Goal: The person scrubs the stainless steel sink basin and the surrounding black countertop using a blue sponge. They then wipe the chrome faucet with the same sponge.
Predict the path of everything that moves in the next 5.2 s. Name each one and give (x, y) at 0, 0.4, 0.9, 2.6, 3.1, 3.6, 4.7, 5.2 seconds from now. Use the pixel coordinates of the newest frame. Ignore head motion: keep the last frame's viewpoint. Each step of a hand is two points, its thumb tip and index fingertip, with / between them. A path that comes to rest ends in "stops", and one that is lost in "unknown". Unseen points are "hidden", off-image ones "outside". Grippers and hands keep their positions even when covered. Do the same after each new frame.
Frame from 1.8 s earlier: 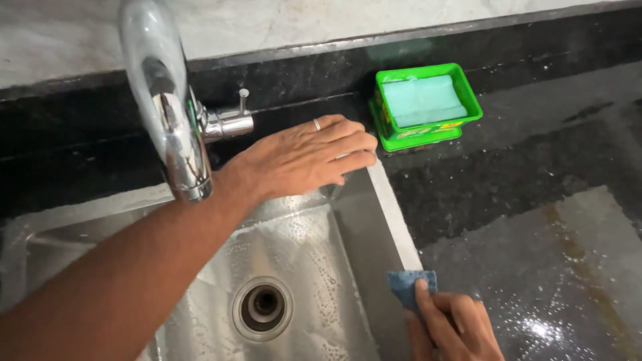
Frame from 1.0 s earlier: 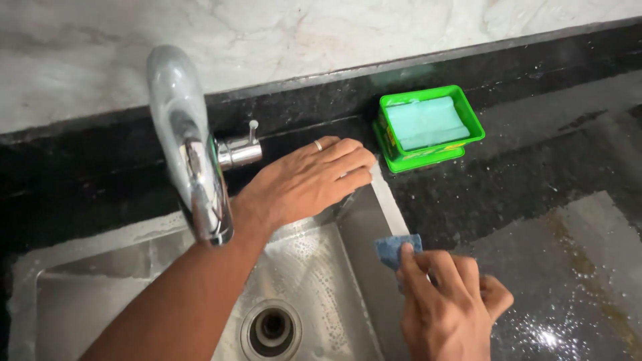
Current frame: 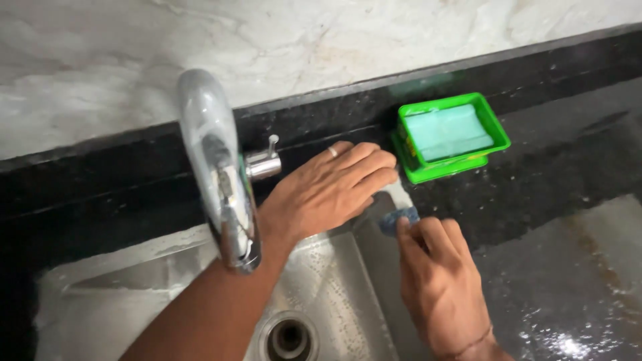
blue sponge: (397, 220) (378, 236) (367, 231) hidden hidden (414, 325) (441, 339) (445, 313)
left hand: (363, 191)/(388, 170) (370, 195)/(387, 171) (374, 197)/(387, 173) (382, 198)/(391, 177) (382, 201)/(391, 180) (379, 202)/(386, 183) (386, 198)/(392, 178) (387, 198)/(394, 178)
right hand: (402, 240)/(395, 220) (365, 300)/(380, 279) (358, 286)/(363, 253) unknown

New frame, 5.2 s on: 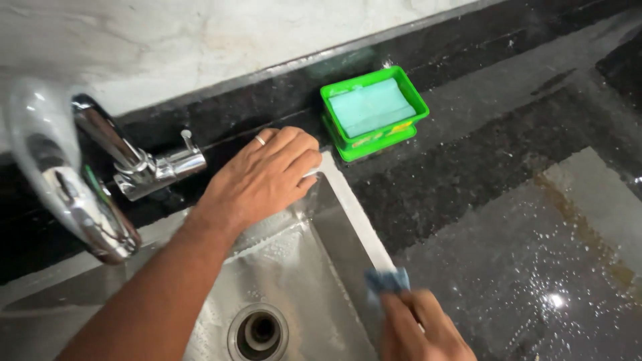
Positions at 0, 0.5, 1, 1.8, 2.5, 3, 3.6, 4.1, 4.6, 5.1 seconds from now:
blue sponge: (386, 283) (323, 155) (300, 158) hidden hidden hidden hidden hidden hidden hidden
left hand: (313, 182)/(314, 162) (292, 176)/(312, 148) (232, 264)/(221, 236) unknown
right hand: (398, 315)/(389, 296) (315, 186)/(308, 168) (305, 197)/(292, 169) unknown

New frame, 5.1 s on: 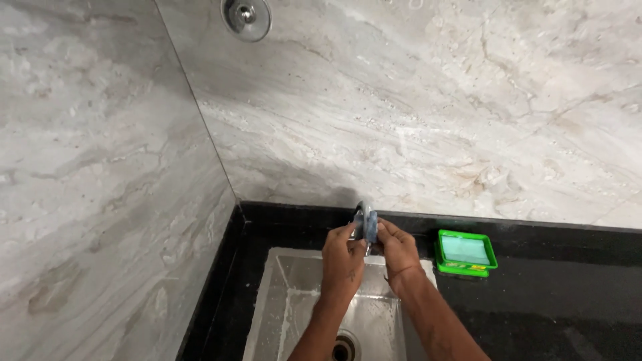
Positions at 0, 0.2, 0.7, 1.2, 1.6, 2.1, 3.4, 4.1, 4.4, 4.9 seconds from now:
blue sponge: (371, 227) (377, 235) (376, 239) (365, 261) (356, 255) (349, 272) (372, 221) (369, 197) (357, 193) (364, 183)
left hand: (363, 241)/(356, 225) (362, 234)/(350, 226) (358, 248)/(363, 237) (357, 261)/(366, 246) (354, 254)/(351, 246) (333, 252)/(335, 276) (368, 229)/(362, 222) (364, 181)/(359, 195) (356, 186)/(350, 198) (355, 181)/(358, 179)
right hand: (380, 224)/(371, 219) (381, 234)/(368, 232) (383, 236)/(380, 233) (366, 254)/(372, 248) (369, 255)/(370, 254) (365, 270)/(362, 270) (383, 264)/(376, 265) (391, 288)/(385, 289) (395, 256)/(388, 258) (383, 200)/(383, 182)

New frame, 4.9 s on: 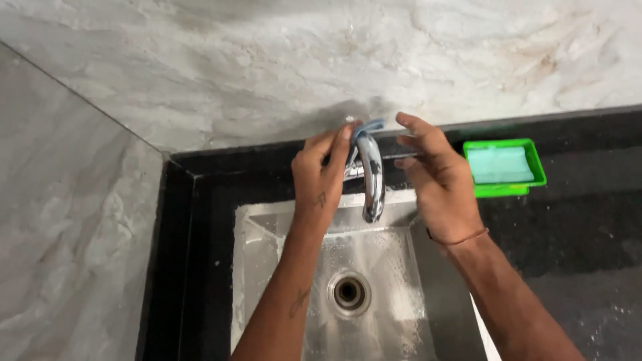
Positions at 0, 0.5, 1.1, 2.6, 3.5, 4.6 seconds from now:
blue sponge: (364, 130) (369, 128) (365, 130) (362, 134) (350, 129) hidden
left hand: (347, 132)/(352, 123) (351, 125)/(355, 116) (351, 126)/(355, 110) (342, 135)/(351, 127) (333, 134)/(336, 127) (369, 188)/(350, 168)
right hand: (409, 160)/(405, 122) (377, 145)/(364, 124) (393, 119)/(371, 118) (372, 138)/(364, 137) (363, 159)/(356, 146) (362, 164)/(355, 145)

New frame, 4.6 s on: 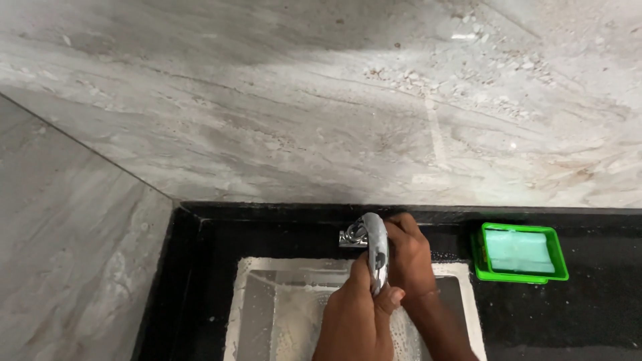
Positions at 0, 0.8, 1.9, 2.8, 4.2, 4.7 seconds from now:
blue sponge: hidden (397, 239) (359, 244) (350, 246) (344, 229) (353, 231)
left hand: (395, 288)/(373, 254) (393, 301)/(391, 261) (393, 289)/(388, 267) (342, 253)/(341, 250) (335, 239)/(337, 229) (344, 231)/(348, 242)
right hand: (382, 238)/(377, 217) (406, 245)/(409, 232) (375, 252)/(378, 249) (361, 259)/(358, 254) (383, 267)/(371, 263) (390, 273)/(378, 261)

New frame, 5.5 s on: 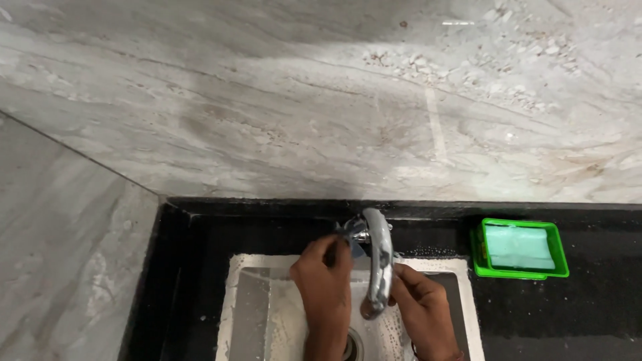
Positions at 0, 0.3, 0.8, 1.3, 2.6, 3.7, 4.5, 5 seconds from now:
blue sponge: (350, 240) (347, 220) (331, 228) (366, 242) (372, 285) (382, 277) (388, 286) (371, 211)
left hand: (341, 242)/(339, 236) (338, 218)/(340, 212) (318, 228)/(323, 213) (363, 244)/(371, 249) (360, 265)/(364, 263) (353, 267)/(363, 257) (357, 270)/(377, 271) (390, 281)/(386, 282)
right hand: (391, 277)/(380, 271) (390, 278)/(379, 268) (390, 281)/(378, 271) (386, 285)/(374, 274) (400, 266)/(385, 259) (418, 278)/(403, 271) (383, 300)/(410, 286) (385, 206)/(375, 212)

